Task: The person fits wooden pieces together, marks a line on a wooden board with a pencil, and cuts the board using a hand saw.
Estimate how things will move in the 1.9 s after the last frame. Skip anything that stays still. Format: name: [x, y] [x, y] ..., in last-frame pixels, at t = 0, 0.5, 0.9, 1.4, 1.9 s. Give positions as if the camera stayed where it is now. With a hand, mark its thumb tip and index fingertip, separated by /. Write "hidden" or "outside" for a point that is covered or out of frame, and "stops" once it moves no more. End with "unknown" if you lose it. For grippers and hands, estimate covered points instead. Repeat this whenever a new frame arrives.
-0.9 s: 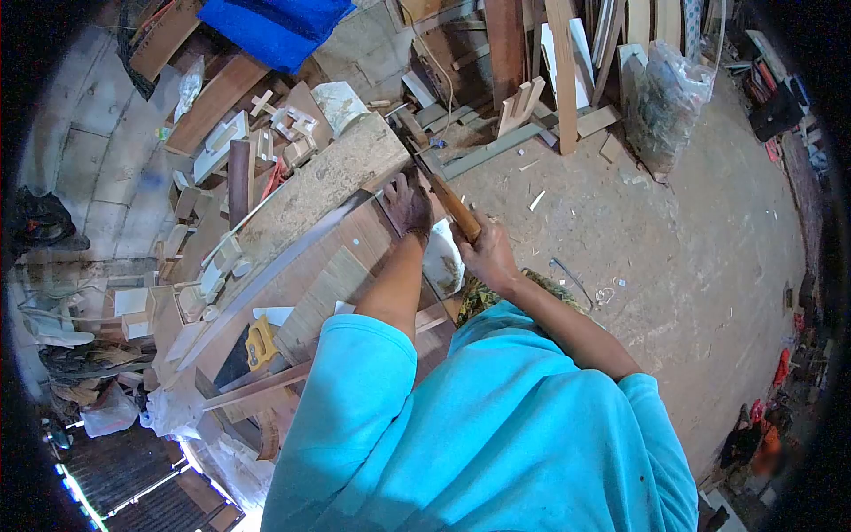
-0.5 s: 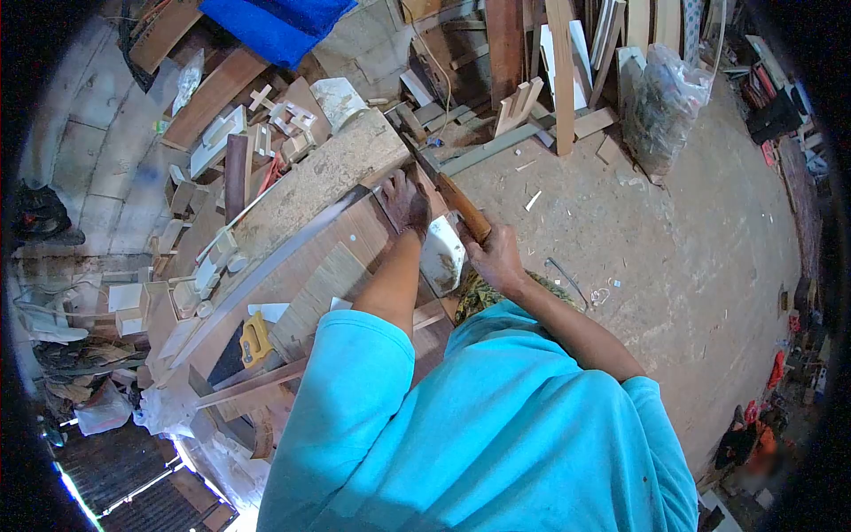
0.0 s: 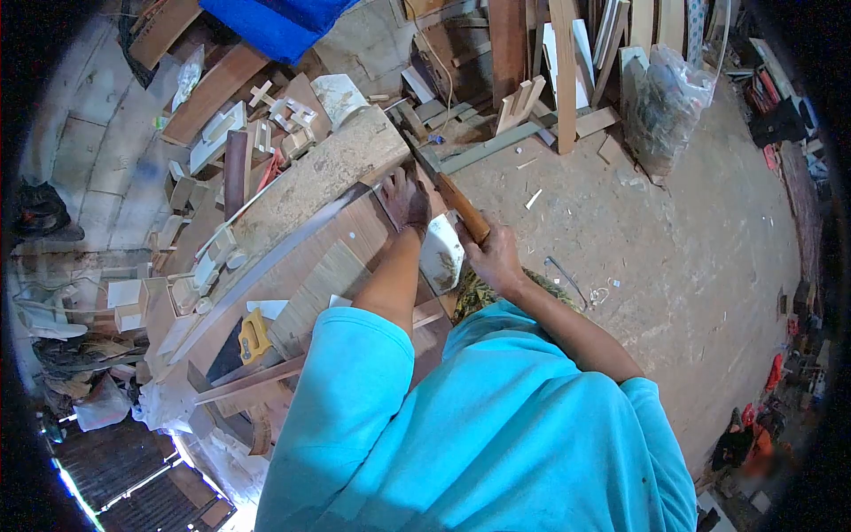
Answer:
right hand: [463, 236]/[475, 228] [452, 228]/[458, 217] [458, 235]/[461, 220] [460, 230]/[465, 224] [465, 228]/[473, 223]

